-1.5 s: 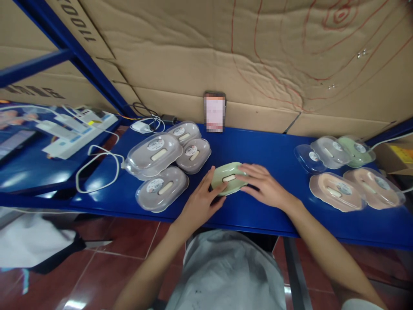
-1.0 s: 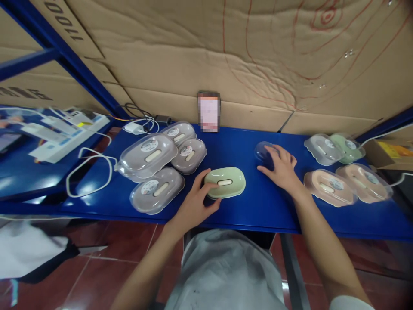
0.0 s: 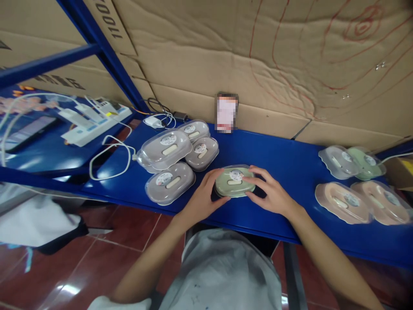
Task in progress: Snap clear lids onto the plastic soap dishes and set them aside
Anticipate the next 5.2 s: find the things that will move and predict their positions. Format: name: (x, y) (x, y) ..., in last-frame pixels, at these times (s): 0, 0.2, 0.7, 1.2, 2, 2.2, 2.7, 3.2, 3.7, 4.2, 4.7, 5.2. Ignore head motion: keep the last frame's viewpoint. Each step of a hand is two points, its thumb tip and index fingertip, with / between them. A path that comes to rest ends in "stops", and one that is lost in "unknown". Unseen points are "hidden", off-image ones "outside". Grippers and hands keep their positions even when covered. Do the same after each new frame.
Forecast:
green soap dish: (234, 183) (235, 183) (279, 142) (279, 142) (287, 148) (290, 150) (284, 156) (290, 153) (291, 158) stops
clear lid with sticker: (234, 179) (235, 179) (280, 139) (280, 139) (290, 144) (293, 146) (271, 136) stops
peach soap dish: (343, 202) (343, 202) (343, 202) (297, 191) (271, 173) (263, 169) (259, 159) (251, 154) (229, 153) stops
clear lid with sticker: (346, 199) (346, 199) (346, 199) (299, 187) (260, 138) stops
grey soap dish: (339, 163) (339, 163) (339, 163) (339, 163) (339, 163) (339, 163) (339, 163) (339, 163) (322, 159) (315, 154) (308, 147) (288, 143)
clear lid with sticker: (341, 159) (341, 159) (341, 159) (341, 159) (341, 159) (341, 159) (341, 159) (341, 159) (324, 155) (331, 154) (332, 155) (335, 157)
cream soap dish tray: hidden hidden hidden hidden hidden hidden (264, 180) (268, 175) (274, 173) (270, 178) (270, 179) (268, 180)
left hand: (228, 197)/(224, 169) (228, 196)/(225, 170) (226, 193)/(227, 173) (229, 197)/(235, 183) (261, 179)/(259, 175) (259, 178)/(257, 175) (254, 176)/(256, 175) (258, 181)/(257, 180) (263, 180)/(261, 178) (259, 185)/(258, 185) stops
right hand: (248, 192)/(242, 180) (246, 195)/(242, 183) (284, 169)/(291, 152) (291, 203)/(301, 182) (286, 154)/(288, 144) (289, 155)/(289, 147) (285, 158)/(282, 153) (299, 154)/(293, 147) (324, 156)/(328, 149) (303, 163)/(309, 157) (307, 152)/(303, 146) (340, 158)/(352, 150)

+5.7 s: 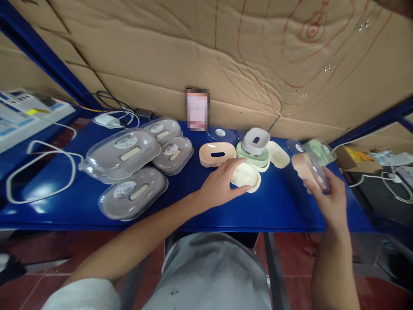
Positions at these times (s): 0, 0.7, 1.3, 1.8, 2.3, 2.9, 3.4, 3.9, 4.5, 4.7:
peach soap dish: (308, 171) (233, 153) (255, 136) (258, 130) stops
green soap dish: (320, 152) (320, 152) (320, 152) (317, 149) (318, 150) (286, 148) (238, 145) (226, 149) (226, 145) (229, 146)
clear lid with sticker: (323, 149) (323, 149) (323, 149) (319, 147) (321, 148) (291, 143) (246, 135) (256, 142) (250, 142) (250, 142)
cream soap dish tray: hidden (234, 164) (230, 153) (230, 153) (231, 153) (229, 151) (234, 162) stops
left hand: (248, 186)/(248, 161) (235, 163)/(221, 134) (234, 166)/(228, 140) (231, 166)/(231, 150) (230, 166)/(233, 156) (232, 168)/(236, 161) (235, 159)/(218, 129) (230, 158)/(224, 143) (230, 163)/(226, 144) (233, 165)/(232, 146)
right hand: (306, 181)/(321, 162) (251, 156)/(243, 144) (260, 145)/(256, 140) (306, 148)/(311, 141) (313, 157)/(328, 150) unknown

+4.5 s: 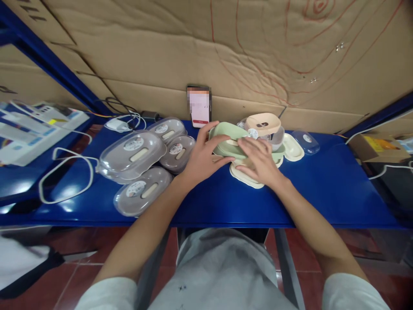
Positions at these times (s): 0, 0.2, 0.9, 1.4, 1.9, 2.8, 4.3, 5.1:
green soap dish: (230, 140) (233, 141) (295, 119) (285, 135) (293, 139) stops
grey soap dish: (132, 155) (132, 155) (132, 155) (132, 155) (136, 148) (201, 144) (280, 211) (293, 186)
clear lid with sticker: (134, 149) (134, 149) (134, 149) (134, 149) (134, 142) (211, 184) (206, 185) (206, 185)
cream soap dish tray: (227, 150) (228, 153) (231, 145) (229, 148) (227, 147) (235, 151) stops
left hand: (235, 159)/(229, 140) (237, 161)/(236, 141) (232, 155)/(226, 137) (234, 155)/(229, 139) (146, 159)/(127, 138) (216, 201)/(211, 180) (232, 212)/(250, 212) (224, 212)/(245, 216)
right hand: (236, 166)/(234, 141) (238, 162)/(230, 146) (298, 127)/(299, 127) (285, 132)/(283, 123) (233, 169)/(229, 166) (238, 165)/(226, 159) (248, 250)/(245, 226) (246, 244)/(239, 230)

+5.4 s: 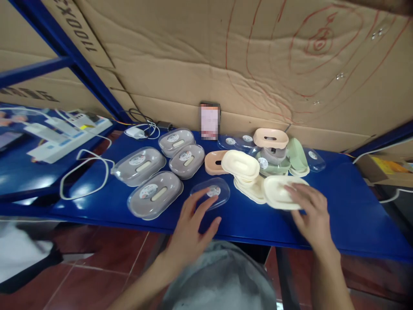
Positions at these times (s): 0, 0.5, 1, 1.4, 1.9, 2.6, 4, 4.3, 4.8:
clear lid with sticker: (211, 194) (219, 197) (241, 173) (276, 137) stops
grey soap dish: (156, 195) (156, 195) (156, 195) (156, 195) (161, 191) (216, 213) (243, 149) (226, 141) (226, 141)
clear lid with sticker: (152, 191) (152, 191) (152, 191) (152, 191) (158, 189) (214, 208) hidden hidden hidden
cream soap dish tray: (285, 192) (289, 185) (299, 188) (309, 192) (286, 187) stops
cream soap dish tray: hidden hidden hidden hidden hidden hidden (218, 208) (211, 200) (251, 134)
left hand: (214, 217)/(217, 199) (214, 213)/(219, 194) (243, 184)/(249, 165) (277, 144)/(279, 135) (179, 200)/(178, 179) (211, 229)/(202, 193) (214, 224)/(219, 209) (206, 221)/(211, 216) (199, 205)/(199, 189)
right hand: (290, 203)/(285, 189) (298, 194)/(299, 180) (306, 196)/(301, 187) (305, 196)/(301, 189) (308, 197)/(305, 189) (226, 228)/(217, 206) (253, 166)/(245, 151) (219, 223)/(213, 206) (255, 146)/(255, 131)

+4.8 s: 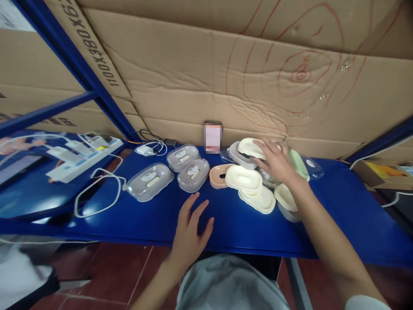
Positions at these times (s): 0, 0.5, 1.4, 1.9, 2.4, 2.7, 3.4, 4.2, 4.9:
grey soap dish: (194, 175) (194, 181) (224, 217) (221, 217) (229, 206) (267, 144) (283, 153) (285, 154) (279, 155)
clear lid with sticker: (193, 171) (192, 178) (269, 154) hidden hidden hidden hidden hidden hidden
grey soap dish: (183, 158) (183, 158) (183, 158) (183, 158) (183, 158) (183, 158) (183, 158) (183, 158) (191, 162)
clear lid with sticker: (181, 155) (181, 155) (181, 155) (181, 155) (181, 155) (181, 155) (181, 155) (181, 155) (190, 158)
cream soap dish tray: (253, 148) (248, 157) stops
cream soap dish tray: hidden hidden hidden hidden (223, 228) (228, 220) (246, 159) (249, 139) (247, 139)
left hand: (208, 216)/(208, 200) (191, 195)/(186, 178) (214, 234)/(212, 207) (217, 234)/(208, 204) (219, 235)/(210, 210) (225, 238)/(228, 231) (238, 175)/(241, 175) (234, 148)/(237, 136) (196, 163)/(190, 154)
right hand: (257, 158)/(256, 144) (226, 230)/(213, 225) (262, 164)/(258, 153) (229, 241)/(219, 228) (244, 223)/(233, 212) (267, 158)/(260, 150) (278, 162)/(276, 154) (275, 166)/(271, 158) (240, 199)/(231, 192)

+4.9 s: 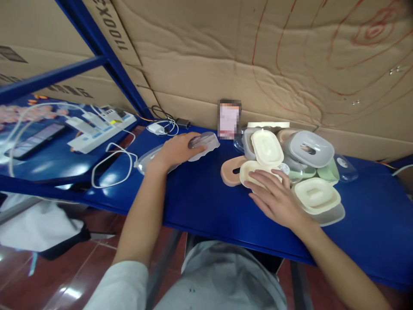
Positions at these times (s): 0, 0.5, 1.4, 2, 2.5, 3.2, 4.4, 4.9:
grey soap dish: (202, 146) (240, 183) (259, 185) (275, 174) (265, 169) (294, 117) (315, 125) (315, 125)
clear lid with sticker: (201, 141) (240, 176) (256, 130) (290, 122) (280, 119) hidden hidden hidden
grey soap dish with clear lid: (147, 162) (147, 162) (147, 162) (147, 162) (147, 162) (147, 162) (147, 162) (160, 159)
cream soap dish tray: hidden (231, 192) hidden hidden (249, 177) (260, 165) (252, 145) (264, 115)
left hand: (207, 147)/(201, 136) (240, 174)/(244, 172) (253, 143)/(256, 120) (277, 126)/(278, 116) (263, 201)/(258, 143) (264, 185)/(256, 150) (240, 158)/(238, 131) (174, 165)/(166, 151)
right hand: (253, 193)/(244, 184) (247, 194)/(243, 187) (273, 195)/(263, 197) (282, 184)/(279, 182) (274, 190)/(268, 179) (309, 126)/(302, 114) (265, 156)/(250, 152) (267, 121)/(267, 119)

